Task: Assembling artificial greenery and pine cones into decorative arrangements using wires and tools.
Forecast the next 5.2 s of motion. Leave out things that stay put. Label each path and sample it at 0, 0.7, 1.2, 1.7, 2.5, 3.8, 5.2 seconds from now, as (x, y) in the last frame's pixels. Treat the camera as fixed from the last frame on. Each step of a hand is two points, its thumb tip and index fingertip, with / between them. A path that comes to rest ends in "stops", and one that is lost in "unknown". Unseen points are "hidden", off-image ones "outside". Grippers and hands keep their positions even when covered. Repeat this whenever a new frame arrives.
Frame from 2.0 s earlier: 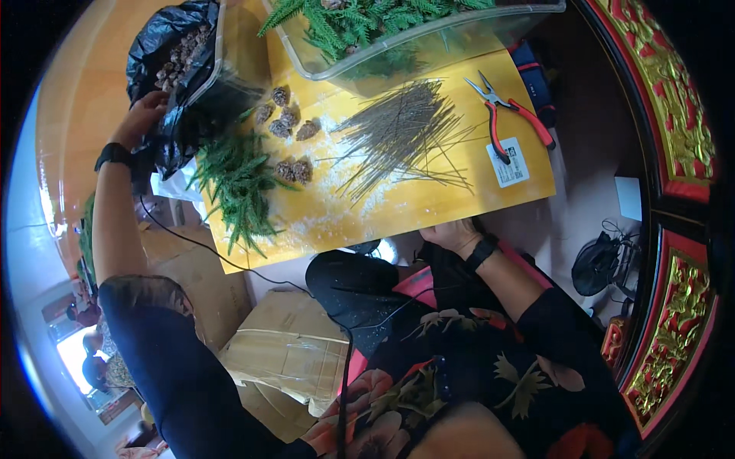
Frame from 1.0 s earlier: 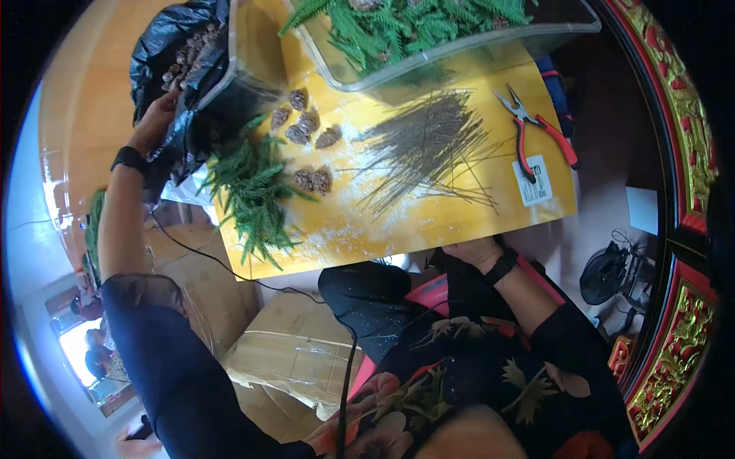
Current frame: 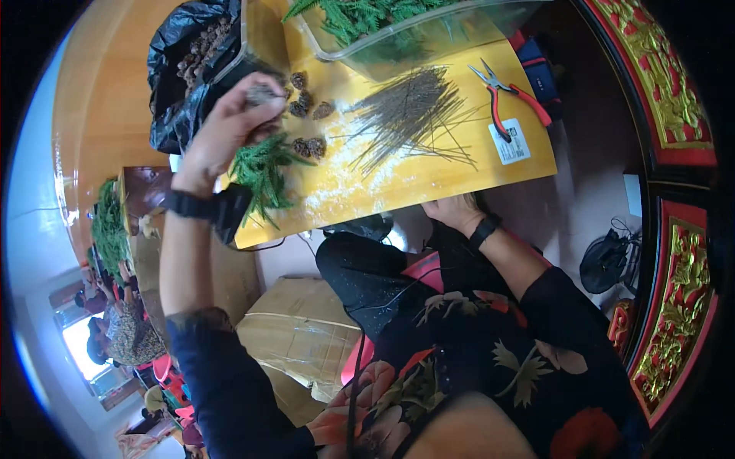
handful of brown pine cones: (261, 96) (288, 95) (277, 93) (270, 97) hidden hidden hidden
handful of brown pine cones: hidden hidden hidden hidden hidden (173, 107) (126, 127)
left hand: (279, 101)/(279, 96) (297, 65)/(309, 70) (286, 60)/(299, 61) (265, 64)/(292, 66) (209, 58)/(230, 61) (168, 88)/(173, 85) (82, 139)/(113, 102)

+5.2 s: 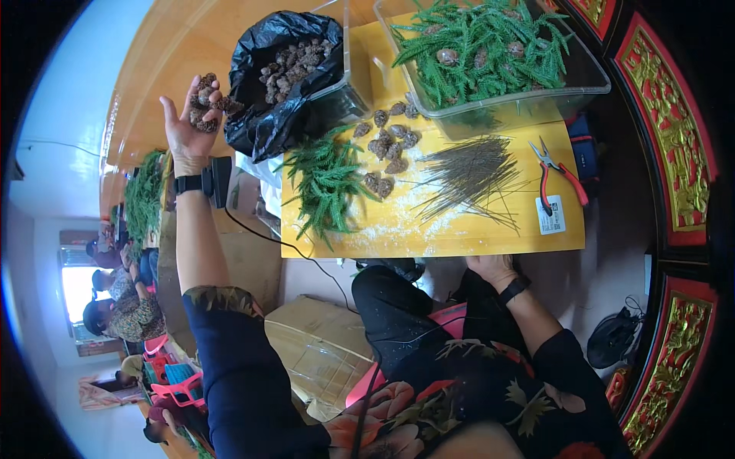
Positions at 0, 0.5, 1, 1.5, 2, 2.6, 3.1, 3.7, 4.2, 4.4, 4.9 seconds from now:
handful of brown pine cones: (208, 104) (268, 148) (331, 161) (329, 144) (331, 146) (331, 154) hidden hidden hidden hidden hidden
left hand: (160, 98)/(201, 76) (259, 119)/(284, 109) (331, 132)/(353, 126) (322, 115)/(348, 111) (312, 106)/(347, 108) (304, 99)/(350, 103) (277, 79)/(316, 82) (274, 102)/(278, 90) (272, 115)/(280, 107) (279, 113)/(286, 110) (225, 79)/(235, 75)

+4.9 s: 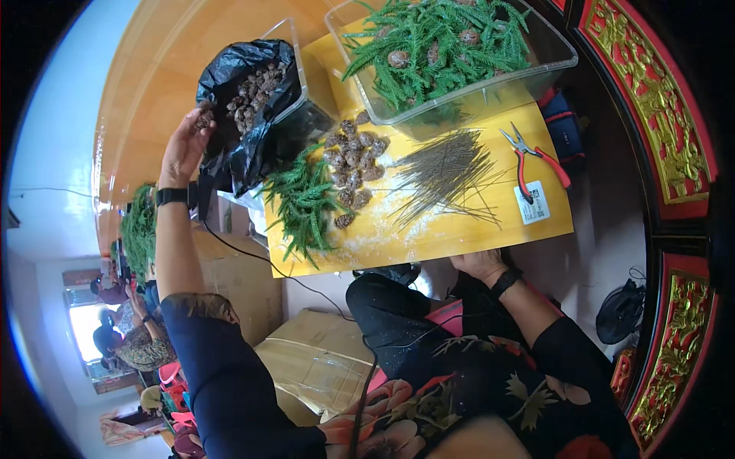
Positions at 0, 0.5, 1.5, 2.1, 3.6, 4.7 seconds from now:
handful of brown pine cones: (204, 120) (301, 166) hidden hidden hidden hidden
handful of brown pine cones: hidden hidden hidden hidden (290, 153) (326, 162)
left hand: (197, 114)/(205, 109) (283, 157)/(298, 154) (243, 137)/(245, 131) (250, 142)/(259, 132) (288, 156)/(297, 129) (240, 143)/(243, 131)

